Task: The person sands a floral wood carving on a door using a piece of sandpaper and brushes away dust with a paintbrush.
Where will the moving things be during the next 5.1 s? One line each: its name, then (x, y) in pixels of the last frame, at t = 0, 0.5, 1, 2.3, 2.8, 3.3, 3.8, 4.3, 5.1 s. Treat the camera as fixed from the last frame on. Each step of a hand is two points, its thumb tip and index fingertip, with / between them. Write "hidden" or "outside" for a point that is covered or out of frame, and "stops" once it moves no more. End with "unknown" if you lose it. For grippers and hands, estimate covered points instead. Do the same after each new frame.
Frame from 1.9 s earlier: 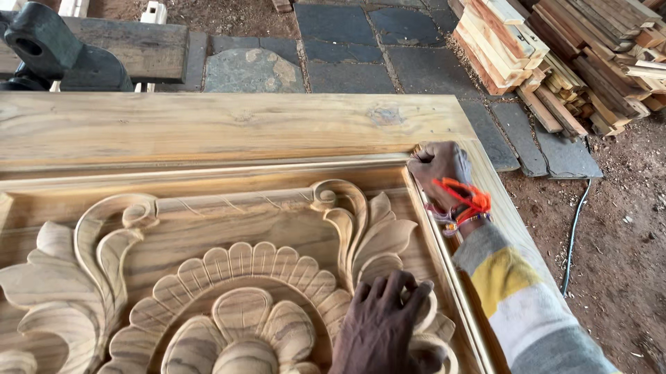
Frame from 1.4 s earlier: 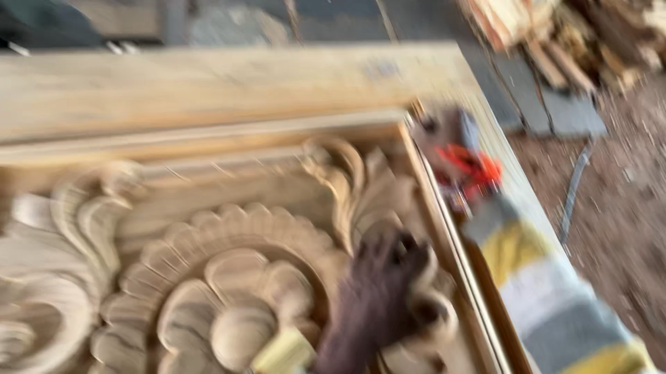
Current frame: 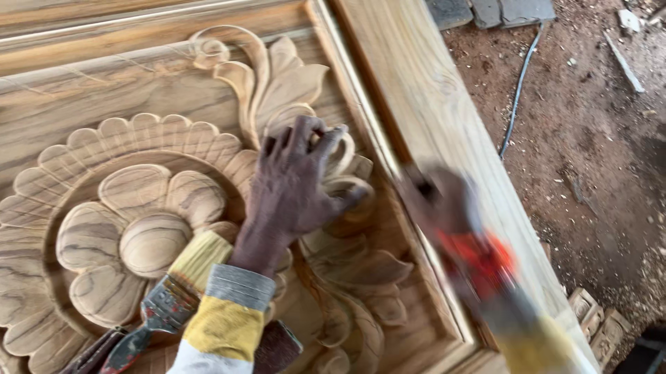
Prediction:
small folded piece of sandpaper: hidden hidden (434, 245) (355, 58) (412, 173) (478, 309) (475, 296) (476, 301) (477, 309)
left hand: (360, 197)/(337, 126) (356, 196)/(332, 126) (353, 198)/(337, 126) (355, 193)/(337, 134) (377, 222)/(349, 148) (459, 341)/(413, 238) (465, 340)/(413, 231) (464, 338)/(409, 234) (468, 341)/(413, 243)
right hand: (404, 186)/(411, 187) (420, 224)/(424, 223) (429, 247)/(430, 246) (351, 64)/(361, 70) (454, 277)/(469, 286) (470, 298)/(480, 297) (467, 292)/(471, 290) (457, 285)/(466, 277) (473, 299)/(472, 301)

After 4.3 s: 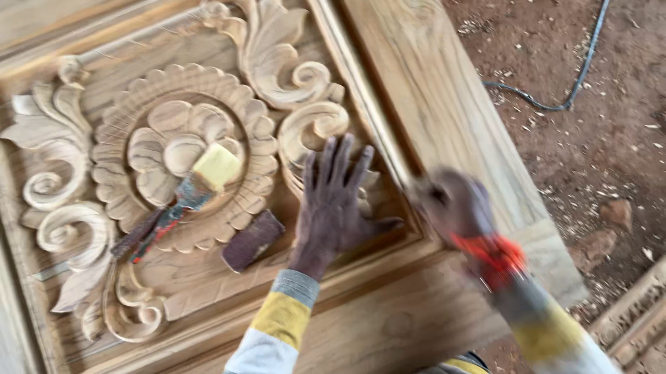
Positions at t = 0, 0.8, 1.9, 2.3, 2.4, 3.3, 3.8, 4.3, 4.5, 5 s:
small folded piece of sandpaper: (428, 206) (426, 212) (400, 150) hidden hidden hidden hidden hidden (373, 96) (396, 140)
left hand: (405, 228)/(366, 145) (407, 231)/(368, 152) (391, 223)/(366, 152) (361, 185)/(328, 119) (333, 155)/(296, 93) (308, 131)/(278, 87) (315, 128)/(289, 93) (314, 105)/(279, 79) (319, 107)/(280, 81) (325, 114)/(280, 84)
right hand: (408, 190)/(420, 186) (422, 203)/(424, 206) (403, 156)/(414, 162) (387, 130)/(406, 137) (388, 134)/(406, 138) (381, 101)/(392, 106) (372, 111)/(384, 112) (386, 144)/(395, 150) (372, 101)/(381, 107) (371, 129)/(381, 133)

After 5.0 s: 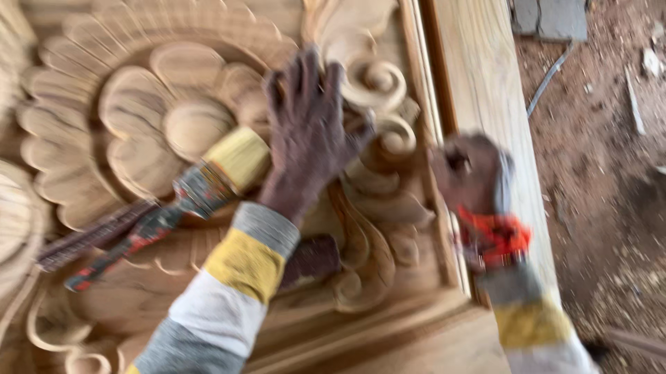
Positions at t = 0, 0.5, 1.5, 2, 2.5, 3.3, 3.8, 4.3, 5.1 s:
small folded piece of sandpaper: (440, 167) (446, 214) (462, 276) (449, 244) (455, 245) (451, 245) (452, 244) (452, 243) hidden
left hand: (372, 115)/(332, 58) (370, 118)/(332, 62) (376, 127)/(332, 58) (379, 130)/(334, 62) (382, 130)/(333, 53) (382, 129)/(336, 60) (382, 132)/(338, 55) (383, 127)/(337, 54) (387, 121)/(342, 51)
right hand: (430, 150)/(440, 158) (451, 221)/(454, 225) (459, 273)/(461, 277) (458, 253)/(460, 253) (464, 244)/(463, 241) (457, 247)/(460, 245) (458, 267)/(467, 268) (457, 252)/(461, 255) (458, 222)/(465, 233)

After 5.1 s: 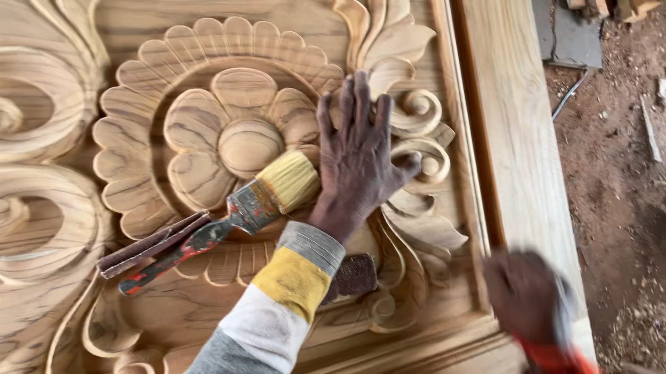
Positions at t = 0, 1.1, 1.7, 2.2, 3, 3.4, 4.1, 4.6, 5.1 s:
small folded piece of sandpaper: hidden (457, 67) (465, 98) (472, 125) (464, 41) (464, 12) outside hidden hidden
left hand: (417, 154)/(378, 90) (423, 157)/(386, 89) (430, 156)/(392, 85) (432, 160)/(395, 84) (431, 162)/(397, 94) (432, 163)/(399, 92) (431, 163)/(403, 98) (431, 136)/(403, 99) (424, 121)/(406, 102)
right hand: (484, 252)/(491, 263) (463, 67)/(468, 78) (462, 99)/(471, 106) (468, 111)/(476, 115) (465, 45)/(480, 56) (464, 24)/(471, 29) outside outside (480, 1)/(494, 8)

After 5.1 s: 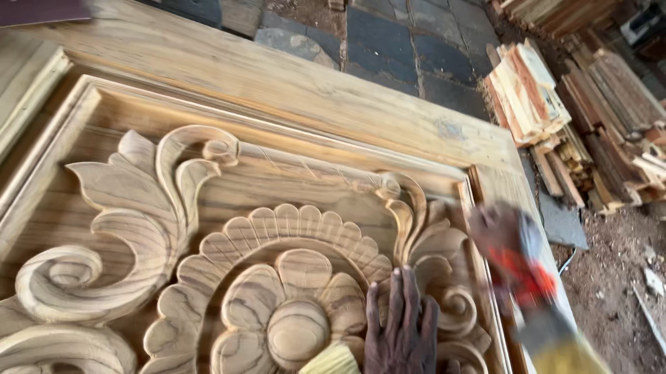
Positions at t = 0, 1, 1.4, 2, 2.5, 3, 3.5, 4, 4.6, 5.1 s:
small folded piece of sandpaper: hidden (468, 185) hidden hidden hidden outside (453, 171) (457, 195) (462, 227) (492, 324)
left hand: (439, 320)/(421, 296) (435, 324)/(422, 299) (444, 350)/(419, 290) (448, 345)/(425, 287) (459, 364)/(422, 289) (454, 356)/(418, 286) (454, 346)/(417, 280) (448, 342)/(416, 274) (450, 343)/(420, 273) (448, 343)/(417, 268)
right hand: (475, 208)/(487, 215) (464, 184)/(474, 193) (461, 184)/(471, 193) (494, 292)/(499, 307) (471, 220)/(480, 232) outside (454, 166)/(459, 173) (492, 327)/(501, 333) (463, 227)/(470, 236) (488, 319)/(495, 323)

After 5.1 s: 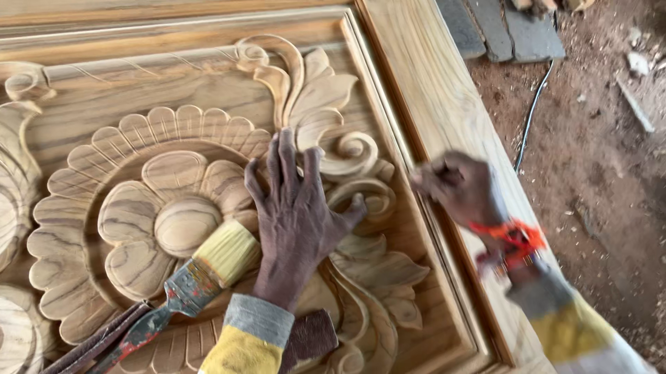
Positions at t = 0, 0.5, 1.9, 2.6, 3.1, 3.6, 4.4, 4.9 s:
small folded piece of sandpaper: (418, 175) (447, 270) (486, 344) (467, 304) (455, 275) (442, 247) (447, 273) (450, 288)
left hand: (363, 207)/(311, 148) (363, 206)/(318, 151) (368, 203)/(316, 144) (410, 307)/(362, 245) (420, 325)/(371, 261) (421, 332)/(374, 264) outside outside
right hand: (412, 172)/(422, 173) (443, 271)/(460, 279) (483, 351)/(487, 333) (461, 300)/(477, 304) (456, 248)/(468, 253) (439, 248)/(450, 251) (464, 289)/(465, 296) (454, 279)/(463, 292)

